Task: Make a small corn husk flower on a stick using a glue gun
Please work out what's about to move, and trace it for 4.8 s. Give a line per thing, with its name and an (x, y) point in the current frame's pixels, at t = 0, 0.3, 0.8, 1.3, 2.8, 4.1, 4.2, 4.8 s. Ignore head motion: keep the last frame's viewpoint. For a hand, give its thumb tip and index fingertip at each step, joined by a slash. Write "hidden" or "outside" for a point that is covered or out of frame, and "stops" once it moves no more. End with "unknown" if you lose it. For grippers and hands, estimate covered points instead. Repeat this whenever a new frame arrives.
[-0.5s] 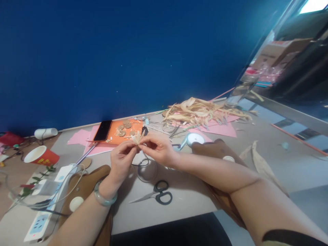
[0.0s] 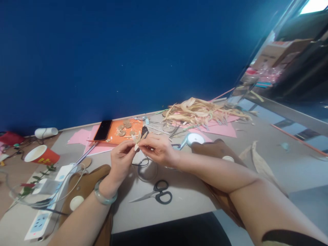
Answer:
corn husk flower: (137, 140) (123, 131) (120, 129) (117, 128) (121, 130) stops
black hot glue gun: (145, 131) (145, 131) (146, 135) (148, 116) (141, 125) (139, 132) stops
left hand: (139, 145)/(137, 146) (128, 137)/(126, 137) (126, 135)/(124, 136) (123, 133)/(123, 135) (127, 134)/(127, 136) (127, 135)/(127, 137) stops
right hand: (141, 146)/(137, 147) (152, 124)/(152, 126) (152, 138)/(150, 133) (148, 125)/(148, 124) (145, 133)/(146, 135) (142, 140)/(145, 142) stops

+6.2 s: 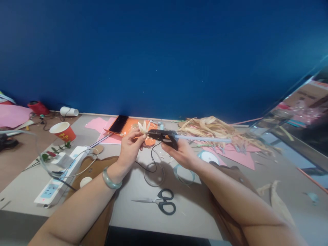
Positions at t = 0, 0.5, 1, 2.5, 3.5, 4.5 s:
corn husk flower: (144, 128) (144, 128) (144, 128) (141, 127) (152, 136) (151, 136)
black hot glue gun: (165, 136) (165, 136) (164, 136) (172, 130) (179, 140) (179, 140)
left hand: (148, 134)/(146, 138) (148, 134)/(146, 137) (148, 135)/(147, 137) (146, 133)/(145, 134) (156, 142)/(154, 144) (152, 144)/(151, 144)
right hand: (162, 144)/(162, 146) (162, 143)/(159, 141) (162, 144)/(160, 144) (166, 138)/(165, 141) (158, 142)/(156, 141) (157, 146)/(153, 141)

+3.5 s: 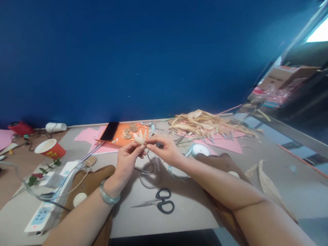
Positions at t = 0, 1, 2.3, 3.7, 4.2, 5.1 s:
right hand: (147, 144)/(145, 143) (147, 148)/(142, 144) (148, 153)/(142, 149) (148, 157)/(141, 151) (148, 155)/(140, 148) (149, 154)/(142, 146)

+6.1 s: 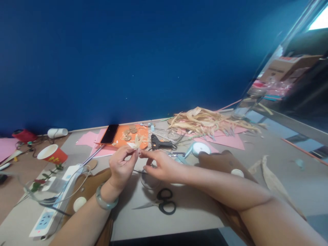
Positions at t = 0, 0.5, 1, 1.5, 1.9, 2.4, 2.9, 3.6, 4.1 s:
corn husk flower: (137, 144) (143, 150) (144, 151) (143, 153) (142, 152) (141, 152) (145, 155) stops
left hand: (138, 151)/(137, 152) (143, 155)/(144, 155) (148, 156)/(147, 154) (144, 156)/(144, 156) (142, 155)/(142, 154) (141, 154)/(142, 152) (145, 157)/(147, 157) stops
right hand: (146, 164)/(137, 156) (149, 156)/(147, 153) (151, 154)/(150, 156) (152, 155)/(150, 158) (150, 154)/(149, 157) (150, 158)/(148, 160) (149, 156)/(149, 158) (150, 160)/(150, 161) (151, 159)/(148, 160)

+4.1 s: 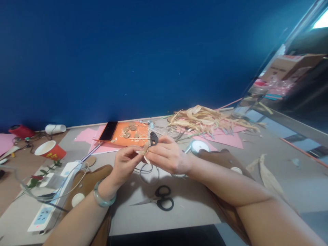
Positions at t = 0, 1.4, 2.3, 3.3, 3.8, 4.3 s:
corn husk flower: (145, 151) (146, 154) (143, 148) (142, 147) (141, 144) (130, 136)
left hand: (145, 153)/(145, 154) (149, 157)/(149, 160) (147, 152)/(145, 156) (146, 151)/(145, 155) (145, 148)/(142, 151) (135, 142)/(133, 143)
right hand: (150, 157)/(147, 157) (145, 151)/(149, 153) (149, 148)/(150, 152) (147, 148)/(150, 153) (146, 146)/(146, 147) (153, 142)/(152, 142)

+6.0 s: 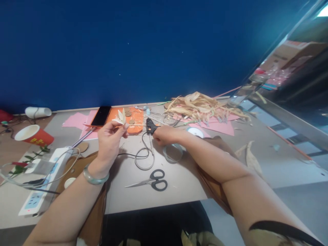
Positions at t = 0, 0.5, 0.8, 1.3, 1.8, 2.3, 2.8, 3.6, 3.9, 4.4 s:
corn husk flower: (121, 119) (132, 125) (138, 129) (138, 127) (132, 124) (125, 123) (127, 123) (105, 115) (105, 114) (117, 117)
small corn husk strip: (152, 143) (149, 128) (145, 127) (148, 120) (159, 109) (150, 126) (148, 130) (145, 141) (144, 137) (144, 127)
left hand: (128, 124)/(123, 127) (138, 132)/(133, 134) (143, 136)/(139, 138) (142, 135)/(137, 137) (137, 130)/(131, 135) (132, 130)/(132, 132) (133, 130)/(133, 130) (117, 119)/(111, 123) (117, 119)/(111, 123) (126, 122)/(121, 125)
right hand: (160, 141)/(159, 142) (151, 124)/(154, 124) (147, 126)/(150, 129) (152, 117)/(155, 119) (158, 109)/(162, 112) (149, 124)/(151, 123) (148, 131)/(150, 132) (146, 139)/(145, 140) (148, 139)/(148, 141) (146, 128)/(148, 130)

